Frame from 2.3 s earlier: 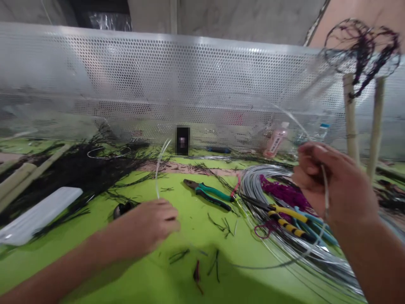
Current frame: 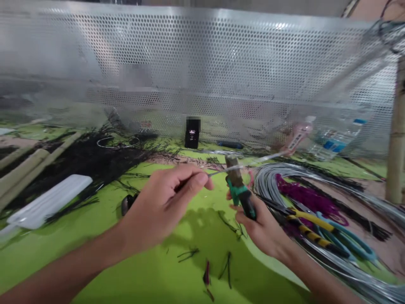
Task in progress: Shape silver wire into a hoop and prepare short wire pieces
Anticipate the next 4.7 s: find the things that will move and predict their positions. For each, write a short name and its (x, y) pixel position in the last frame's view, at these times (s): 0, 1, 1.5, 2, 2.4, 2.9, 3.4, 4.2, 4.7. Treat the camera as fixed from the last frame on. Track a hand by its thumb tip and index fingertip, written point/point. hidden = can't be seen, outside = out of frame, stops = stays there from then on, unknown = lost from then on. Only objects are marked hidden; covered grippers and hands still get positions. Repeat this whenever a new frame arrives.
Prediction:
long curved silver wire: (215, 173) (254, 246) (256, 235) (246, 215) (240, 219) (224, 179) (204, 161) (188, 161) (190, 161)
green and black pliers: (239, 188) (243, 223) (247, 217) (246, 228) (250, 244) (251, 215) (206, 163) (195, 158) (199, 157)
left hand: (206, 176)/(209, 192) (224, 242)/(223, 238) (227, 234)/(226, 240) (222, 226)/(209, 254) (219, 231)/(220, 243) (210, 187)/(207, 210) (186, 164)/(180, 204) (178, 165)/(158, 199) (176, 165)/(167, 203)
right hand: (233, 213)/(227, 192) (242, 217)/(237, 192) (246, 211)/(242, 191) (251, 240)/(237, 207) (249, 254)/(241, 219) (242, 226)/(233, 197) (202, 171)/(195, 149) (186, 155)/(180, 136) (192, 156)/(184, 138)

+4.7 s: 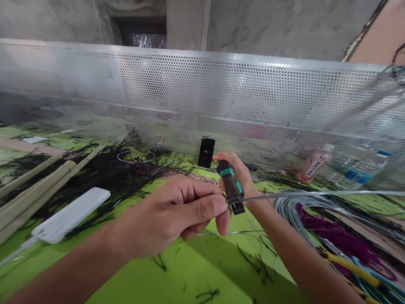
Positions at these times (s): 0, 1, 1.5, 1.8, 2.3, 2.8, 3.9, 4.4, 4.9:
long curved silver wire: (248, 199) (259, 201) (253, 192) (243, 179) (247, 188) (247, 176) (263, 197) (256, 188) (235, 177)
green and black pliers: (230, 183) (235, 186) (233, 184) (230, 186) (235, 194) (238, 202) (246, 211) (243, 210) (258, 245)
left hand: (236, 203)/(224, 241) (230, 205)/(234, 242) (228, 202)/(230, 236) (224, 189)/(227, 220) (225, 204)/(202, 246) (216, 191)/(218, 213) (228, 209)/(218, 247) (222, 202)/(222, 220) (219, 188)/(222, 190)
right hand: (218, 179)/(213, 161) (223, 187)/(219, 163) (222, 190)/(219, 171) (220, 198)/(215, 172) (222, 206)/(219, 183) (224, 228)/(214, 210) (229, 225)/(222, 201) (236, 229)/(227, 203) (276, 264)/(258, 245)

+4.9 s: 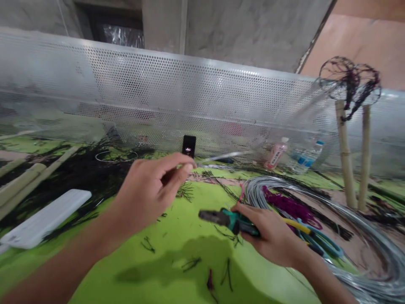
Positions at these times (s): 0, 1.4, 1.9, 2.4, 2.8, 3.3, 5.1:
long curved silver wire: (204, 161) (214, 233) (217, 243) (213, 230) (214, 210) (220, 170) (239, 213)
green and black pliers: (230, 220) (250, 243) stops
left hand: (192, 170)/(195, 173) (200, 233)/(202, 232) (201, 235)/(204, 241) (189, 223)/(194, 222) (190, 205)/(190, 209) (198, 171)/(196, 185) (227, 209)/(214, 228)
right hand: (242, 230)/(230, 220) (235, 228)/(232, 232) (231, 241)/(228, 244) (243, 228)/(238, 232) (240, 208)/(235, 212) (246, 170)/(243, 173) (277, 243)/(268, 235)

